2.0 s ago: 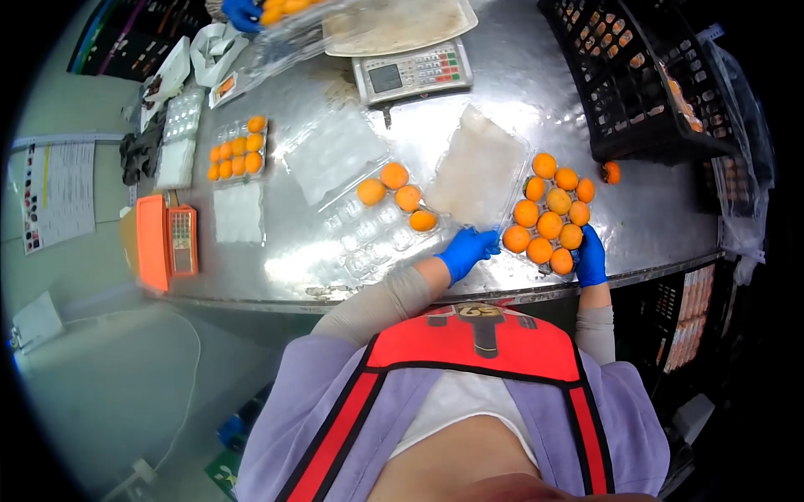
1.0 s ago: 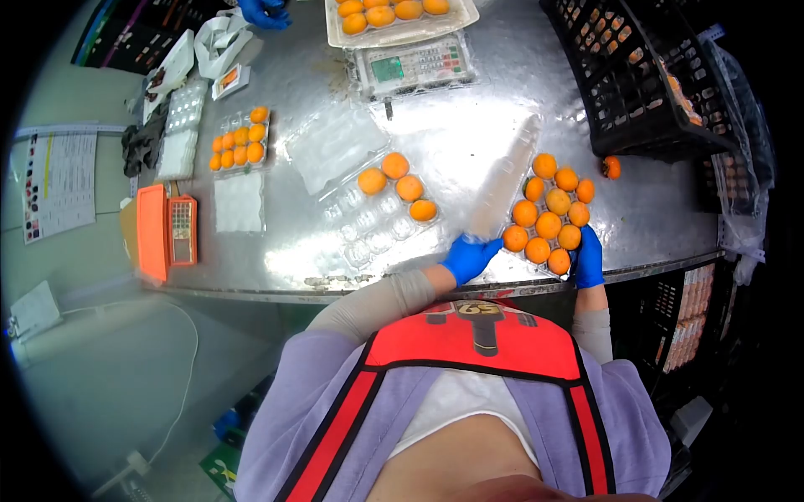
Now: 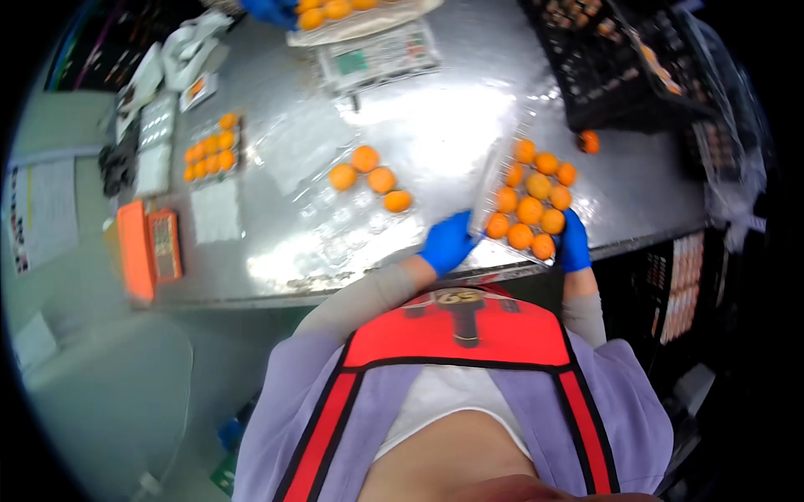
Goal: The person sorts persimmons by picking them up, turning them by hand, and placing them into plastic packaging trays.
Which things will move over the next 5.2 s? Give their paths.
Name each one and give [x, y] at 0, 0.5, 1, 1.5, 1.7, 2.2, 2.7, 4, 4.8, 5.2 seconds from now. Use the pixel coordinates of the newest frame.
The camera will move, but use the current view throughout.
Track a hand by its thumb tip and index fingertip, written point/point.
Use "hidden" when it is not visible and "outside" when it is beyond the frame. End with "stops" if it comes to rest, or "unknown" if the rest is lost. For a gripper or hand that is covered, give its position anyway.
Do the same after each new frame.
clear clamshell pack of persimmons: [530, 201] [527, 188] [475, 86] [374, 5] outside stops
left hand: [482, 238]/[474, 217] [472, 227]/[463, 226] [409, 144]/[404, 163] [324, 49]/[330, 55] [307, 32]/[321, 33] [301, 163]/[303, 157] [317, 202]/[314, 191] [318, 218]/[307, 206] [381, 182]/[385, 167] [382, 185]/[382, 169]
right hand: [563, 209]/[553, 205] [562, 199]/[554, 190] [541, 96]/[527, 91] outside [423, 8]/outside [441, 131]/[436, 122] [420, 155]/[415, 146] [413, 64]/[412, 44] [423, 188]/[418, 171] [422, 186]/[416, 169]

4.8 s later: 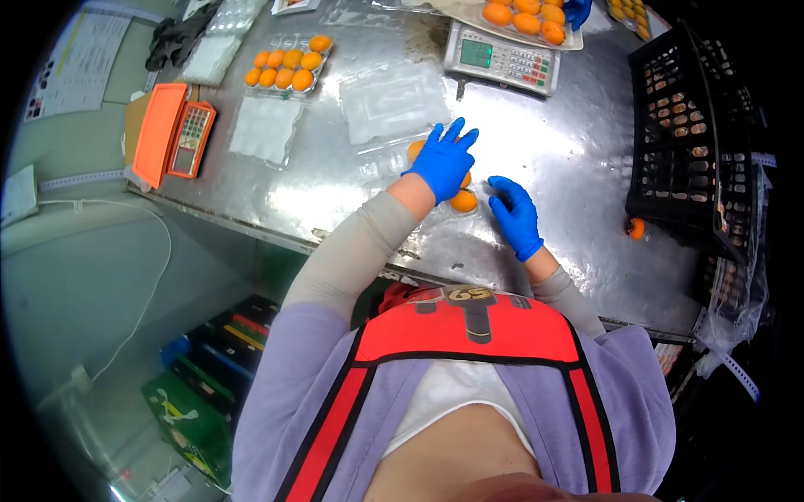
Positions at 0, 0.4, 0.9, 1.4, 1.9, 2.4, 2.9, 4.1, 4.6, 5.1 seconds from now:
orange persimmon with green calyx: [464, 178] [463, 177] [473, 157] [477, 154] [476, 165] [472, 168] [466, 176] hidden hidden hidden
yellowish persimmon: [417, 151] [417, 151] [417, 151] [417, 151] [417, 151] [417, 151] [417, 151] [465, 159] [479, 163] [633, 275]
left hand: [458, 176]/[466, 164] [458, 179]/[463, 165] [464, 174]/[470, 139] [464, 184]/[451, 121] [477, 190]/[456, 122] [475, 192]/[455, 123] [477, 191]/[472, 150] [478, 181]/[455, 120] [473, 178]/[470, 142] [490, 190]/[493, 187]
right hand: [492, 200]/[494, 183] [492, 197]/[493, 179] [496, 183]/[494, 163] [481, 174]/[479, 128] [471, 189]/[502, 128] [465, 193]/[486, 138] [496, 184]/[504, 145] [487, 153]/[452, 152] [507, 158]/[468, 155] [646, 280]/[633, 268]

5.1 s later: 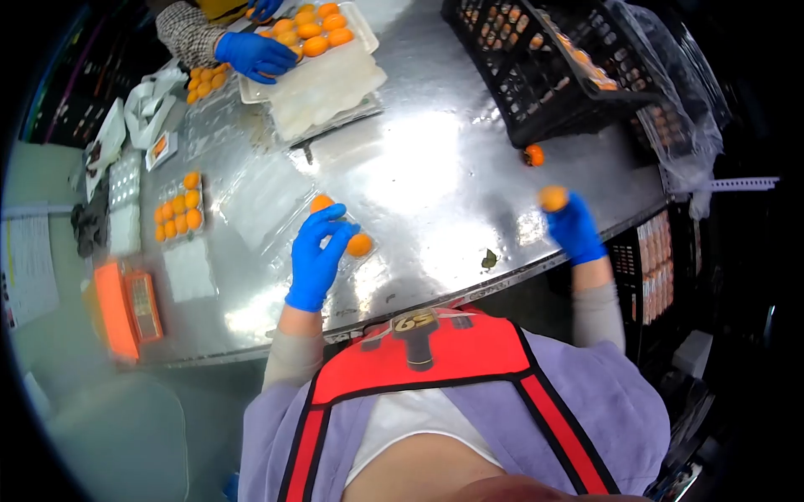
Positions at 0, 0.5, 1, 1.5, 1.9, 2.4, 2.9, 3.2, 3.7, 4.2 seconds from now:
orange persimmon with green calyx: hidden [333, 228] [333, 228] [335, 225] [315, 212] [260, 191] [262, 190] [243, 180] stops
small orange persimmon: [359, 245] [359, 245] [359, 245] [355, 243] [349, 218] [285, 177] [274, 174] [259, 162] stops
round orange persimmon: [322, 205] [322, 205] [322, 205] [322, 205] [322, 205] [322, 205] [322, 205] [322, 205] [309, 196] [292, 220]
left hand: [349, 229]/[351, 225] [326, 257]/[320, 242] [321, 262]/[304, 245] [342, 237]/[333, 212] [325, 222]/[309, 203] [258, 198]/[262, 185] [257, 183]/[251, 187] [292, 202]/[277, 186] [315, 213]/[297, 183] [296, 244]/[275, 203]
right hand: [570, 192]/[550, 191] [537, 131]/[531, 105] [388, 248]/[380, 228] [364, 252]/[354, 226] [354, 232]/[356, 202] [292, 175]/[294, 172] [276, 176]/[282, 162] [332, 182]/[326, 161] [365, 203]/[357, 186] [309, 214]/[293, 207]

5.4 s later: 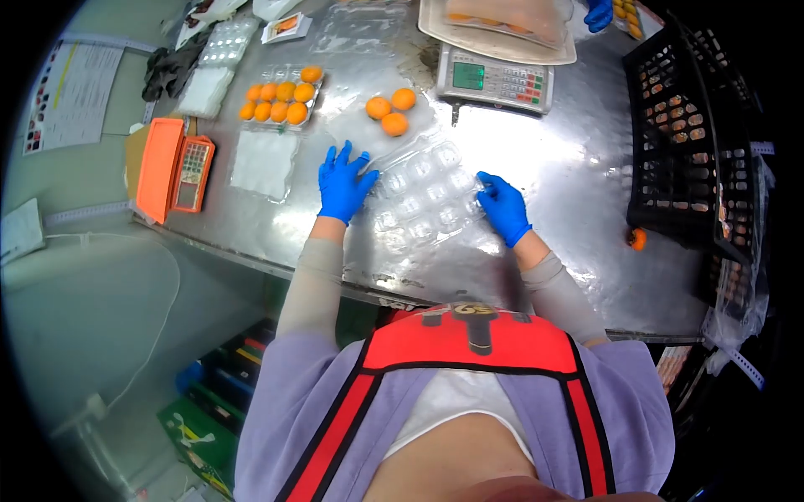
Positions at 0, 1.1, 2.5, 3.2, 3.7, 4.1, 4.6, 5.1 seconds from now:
clear plastic clamshell tray: [423, 196] [429, 175] stops
clear clamshell pack of persimmons: hidden [727, 218] [710, 158] [760, 183] [634, 211] [585, 211] [563, 196] [569, 194]
left hand: [373, 176]/[363, 155] [363, 194]/[335, 164] [428, 297]/[401, 272] [458, 273]/[439, 243] [564, 216]/[546, 182] [563, 216]/[551, 194] [538, 196]/[518, 159] [570, 248]/[579, 193]
right hand: [479, 196]/[479, 178] [706, 236]/[717, 223] [707, 192]/[707, 177] unknown

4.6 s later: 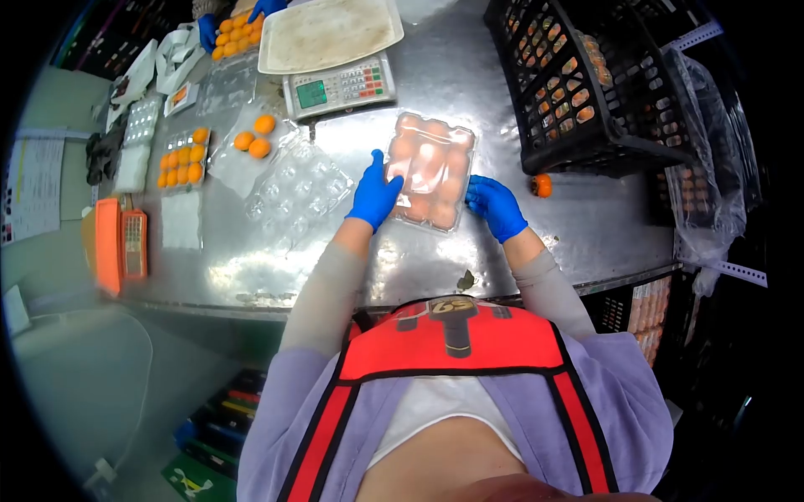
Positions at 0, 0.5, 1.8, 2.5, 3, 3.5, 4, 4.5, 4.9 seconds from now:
clear clamshell pack of persimmons: [428, 171] [430, 166] [439, 170] [449, 158] [450, 151] [453, 143] [455, 151] [448, 151] [464, 184]
left hand: [403, 179]/[377, 152] [457, 219]/[441, 161] [420, 193]/[399, 149] [426, 208]/[415, 156] [430, 199]/[420, 161] [428, 183]/[431, 153] [426, 139]/[425, 115] [422, 100]/[416, 84] [435, 100]/[425, 67]
right hand: [473, 187]/[467, 179] [471, 198]/[468, 190] [473, 191]/[469, 193] [491, 198]/[486, 192] [442, 194]/[435, 199] [451, 180]/[440, 184] [452, 191]/[446, 196] [476, 174]/[469, 183] [476, 229]/[465, 232]

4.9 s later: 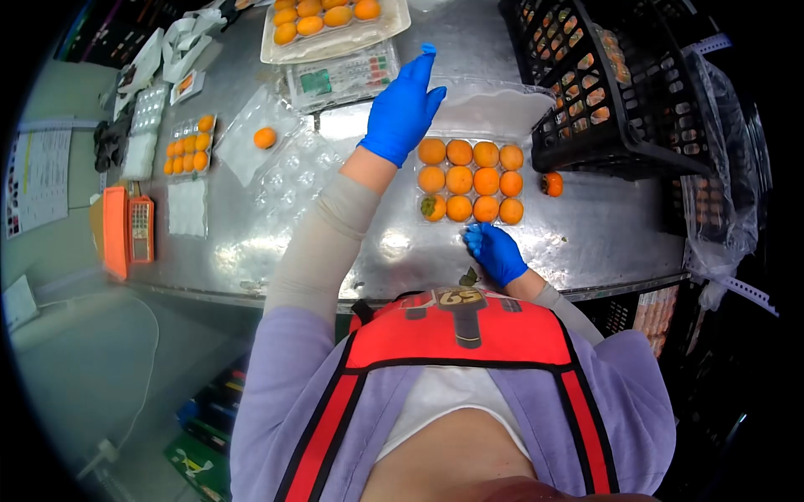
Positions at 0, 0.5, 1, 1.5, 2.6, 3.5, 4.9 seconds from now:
dark red-orange persimmon: [551, 184] [551, 184] [554, 182] [602, 188] [658, 211] stops
left hand: [442, 93]/[432, 58] [422, 206]/[402, 174] [418, 214]/[399, 187] [420, 210]/[405, 187] [407, 210]/[394, 183] [435, 163]/[427, 131] [392, 175]/[438, 151]
right hand: [483, 224]/[472, 227] [546, 213]/[540, 214] [546, 183]/[554, 176] [593, 186]/[607, 175] [593, 199]/[604, 181] [489, 183]/[489, 162] [482, 182]/[478, 160]

